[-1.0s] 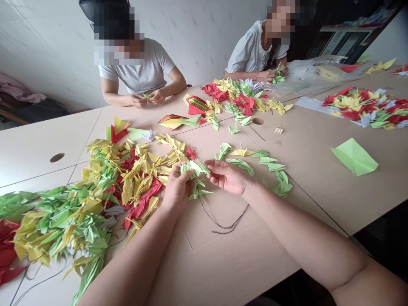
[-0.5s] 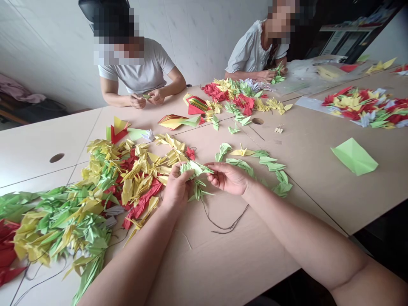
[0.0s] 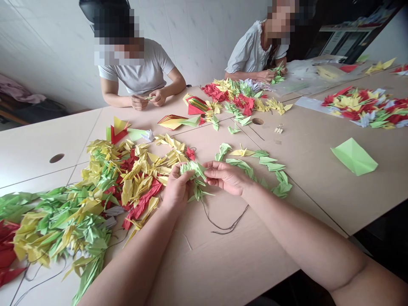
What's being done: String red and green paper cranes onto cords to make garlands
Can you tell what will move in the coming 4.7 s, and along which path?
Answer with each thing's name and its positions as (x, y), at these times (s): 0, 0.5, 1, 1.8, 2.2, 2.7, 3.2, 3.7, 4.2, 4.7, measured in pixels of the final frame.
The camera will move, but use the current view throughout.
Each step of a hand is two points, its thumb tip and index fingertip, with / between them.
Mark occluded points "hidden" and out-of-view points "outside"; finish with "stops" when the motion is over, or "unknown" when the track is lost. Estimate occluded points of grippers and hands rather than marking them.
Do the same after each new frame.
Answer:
right hand: (203, 173)/(203, 167) (204, 173)/(202, 166) (196, 179)/(198, 169) (196, 179)/(195, 170) (195, 179)/(193, 169) (197, 176)/(194, 169) (197, 176)/(195, 170) (194, 174)/(192, 164) (198, 176)/(194, 168) (200, 174)/(196, 169)

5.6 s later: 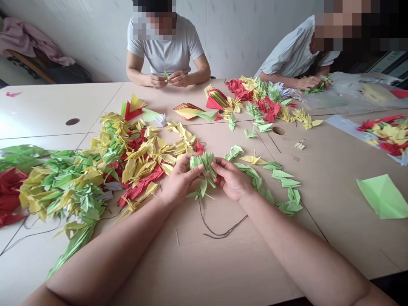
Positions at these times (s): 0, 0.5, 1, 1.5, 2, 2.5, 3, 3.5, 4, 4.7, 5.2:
green paper cranes strung on a dark cord: (204, 165) (205, 165) (207, 166) (208, 164) (210, 169) (214, 165) stops
left hand: (206, 166)/(200, 156) (206, 167)/(202, 157) (203, 163)/(199, 153) (203, 163)/(199, 155) (202, 162)/(205, 157) (207, 180)/(211, 168) (201, 170)/(202, 162) (204, 167)/(202, 162) (206, 167)/(204, 160) (204, 166)/(197, 167) (203, 164)/(202, 169)
right hand: (209, 163)/(208, 161) (207, 166)/(206, 163) (208, 167)/(209, 164) (209, 165)/(211, 163) (206, 169)/(208, 164) (216, 159)/(218, 161) (217, 159)/(215, 157) (221, 157)/(222, 155) (221, 156)/(220, 156) (215, 164)/(212, 160) (211, 162)/(211, 160)

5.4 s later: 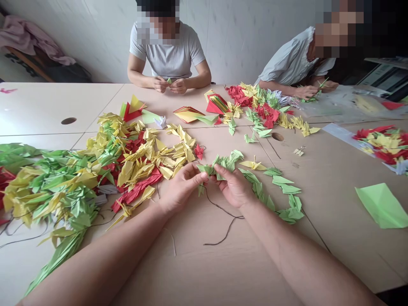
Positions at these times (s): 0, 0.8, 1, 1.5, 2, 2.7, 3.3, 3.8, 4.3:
left hand: (209, 173)/(207, 173) (204, 173)/(202, 172) (204, 179)/(209, 164) (206, 177)/(204, 170) (206, 177)/(203, 171) (207, 175)/(201, 168) (204, 169)/(200, 167) (206, 169)/(204, 173) (199, 170)/(202, 165)
right hand: (214, 164)/(213, 163) (210, 167)/(211, 165) (212, 165)/(211, 162) (212, 165)/(211, 163) (212, 165)/(212, 163) (216, 163)/(216, 162) (210, 173)/(211, 169) (207, 173)/(209, 164) (215, 164)/(217, 162)

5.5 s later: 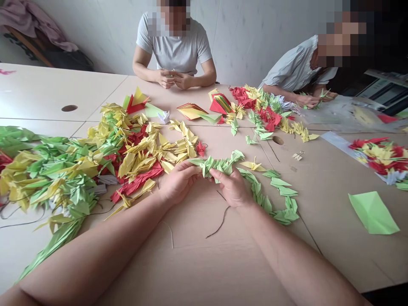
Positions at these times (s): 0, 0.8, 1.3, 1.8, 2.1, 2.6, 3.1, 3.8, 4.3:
green paper cranes strung on a dark cord: (214, 167) (215, 169) (214, 169) (216, 167) (212, 168) (206, 173) (197, 163) stops
left hand: (205, 169)/(207, 167) (204, 161)/(208, 167) (210, 169)/(206, 156) (212, 170)/(208, 171) (217, 177)/(216, 170) (218, 182)/(213, 190) (212, 170)/(210, 166) (209, 168)/(207, 163) (207, 166)/(204, 164)
right hand: (210, 169)/(212, 167) (207, 172)/(211, 166) (206, 172)/(204, 169) (210, 167)/(209, 165) (206, 173)/(206, 170) (218, 162)/(208, 152) (207, 169)/(211, 159) (210, 167)/(210, 164) (217, 163)/(217, 164)

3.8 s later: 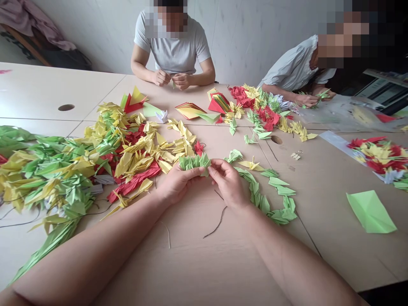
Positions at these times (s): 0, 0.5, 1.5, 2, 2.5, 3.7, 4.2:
green paper cranes strung on a dark cord: (194, 162) (197, 163) (198, 165) (201, 164) (204, 166) (205, 167) (207, 169)
right hand: (207, 166)/(208, 163) (215, 163)/(214, 163) (211, 163)/(210, 164) (213, 162)/(216, 167) (207, 168)/(209, 167) (205, 170)/(208, 164) (202, 171)/(203, 166)

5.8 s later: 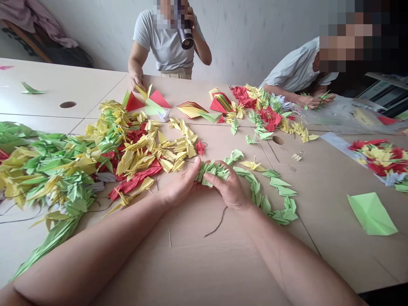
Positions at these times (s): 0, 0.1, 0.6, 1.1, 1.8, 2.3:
green paper cranes strung on a dark cord: (212, 172) (211, 171) (212, 171) (208, 173) (208, 173) (211, 181)
right hand: (204, 174)/(206, 167) (206, 171)/(208, 167) (204, 173)/(207, 158) (207, 175)/(200, 161) (207, 178)/(201, 156) (208, 172)/(208, 155)

